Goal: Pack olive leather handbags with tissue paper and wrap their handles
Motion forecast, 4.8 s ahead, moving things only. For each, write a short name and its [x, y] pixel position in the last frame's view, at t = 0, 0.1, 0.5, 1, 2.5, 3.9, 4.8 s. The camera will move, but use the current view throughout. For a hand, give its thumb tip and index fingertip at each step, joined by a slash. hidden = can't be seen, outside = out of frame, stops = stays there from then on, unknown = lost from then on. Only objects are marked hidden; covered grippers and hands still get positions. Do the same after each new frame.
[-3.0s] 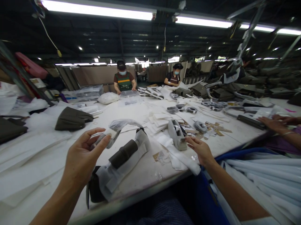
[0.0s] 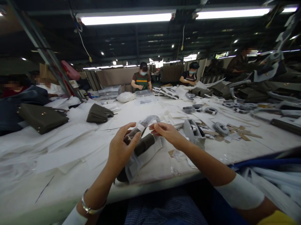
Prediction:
small piece of tape: [140, 128] [134, 130] [133, 127] stops
hang tag with string: hidden hidden [173, 154] [177, 150] [173, 146] [177, 143] [175, 153]
left hand: [138, 134]/[135, 125] [133, 134]/[131, 126] [147, 153]/[151, 145] [179, 156]/[177, 146] [168, 139]/[170, 142] [181, 140]/[180, 133] [177, 130]/[176, 135]
right hand: [153, 127]/[150, 130] [164, 137]/[163, 137] [179, 160]/[178, 159] [178, 144]/[179, 147] [182, 148]/[177, 149] [180, 136]/[176, 137] [180, 143]/[173, 137]

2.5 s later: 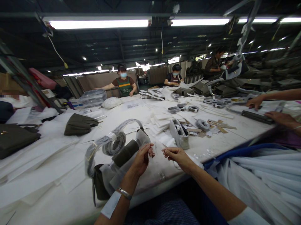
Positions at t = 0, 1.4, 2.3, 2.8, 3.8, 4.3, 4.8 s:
hang tag with string: [158, 150] [161, 147] [158, 158] [151, 153] [127, 177] [113, 174] [108, 180]
left hand: [150, 144]/[153, 146] [161, 143]/[161, 136] [154, 135]/[155, 139] [150, 136]/[152, 133] [69, 164]/[79, 156] [86, 167]/[100, 156] [71, 161]/[80, 153]
right hand: [165, 151]/[162, 152] [159, 139]/[157, 141] [161, 147]/[154, 142] [155, 153]/[151, 140] [106, 168]/[108, 172] [92, 162]/[96, 161] [95, 173]/[100, 161]

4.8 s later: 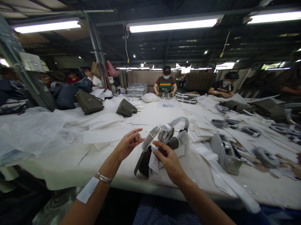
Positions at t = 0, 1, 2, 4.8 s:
olive leather handbag with flap: [126, 108] [126, 108] [126, 108] [163, 112]
hang tag with string: [154, 160] [146, 150] [153, 171] hidden
left hand: [139, 133]/[142, 130] [146, 152]/[145, 139] [151, 184]/[158, 178] [146, 124]/[149, 117]
right hand: [155, 150]/[154, 142] [151, 147]/[147, 142] [154, 145]/[149, 134] unknown

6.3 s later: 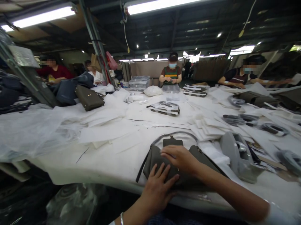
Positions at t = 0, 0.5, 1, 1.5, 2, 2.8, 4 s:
white tissue paper sheet: [134, 139] [123, 134] [166, 125] [170, 160] [173, 164] [175, 160] [176, 161]
left hand: [174, 193]/[179, 175] [173, 192]/[177, 174] [171, 188]/[178, 174] [170, 189]/[176, 177] [168, 189]/[175, 177] [178, 172]/[179, 160] [175, 171]/[179, 164]
right hand: [162, 154]/[160, 154] [134, 133]/[137, 129] [180, 140]/[171, 139] [179, 170]/[183, 165] [185, 175]/[174, 162] [185, 175]/[177, 161] [187, 176]/[181, 172]

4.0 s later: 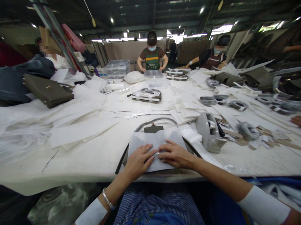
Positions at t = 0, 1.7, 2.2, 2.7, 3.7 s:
olive leather handbag with flap: [156, 152] [155, 136] [155, 140] [155, 146] [156, 153]
white tissue paper sheet: [153, 149] [154, 135] [154, 139] [149, 144] [155, 152]
left hand: [153, 158]/[157, 150] [150, 140]/[145, 138] [150, 139]/[144, 142] unknown
right hand: [164, 161]/[159, 158] [162, 139]/[166, 139] [161, 143]/[164, 139] [160, 142]/[162, 138] [157, 134]/[152, 132]

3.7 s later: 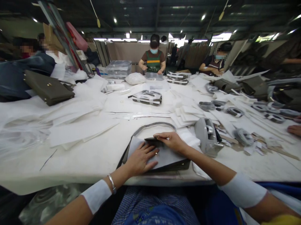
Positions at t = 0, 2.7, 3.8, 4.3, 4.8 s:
white tissue paper sheet: [155, 154] hidden [147, 154] [146, 153] [144, 155]
folded white foam pad: hidden [163, 147] [158, 154] stops
right hand: [158, 137]/[153, 135] [167, 152]/[159, 144] [153, 163]/[149, 153] [154, 163]/[148, 155] [157, 166]/[154, 162]

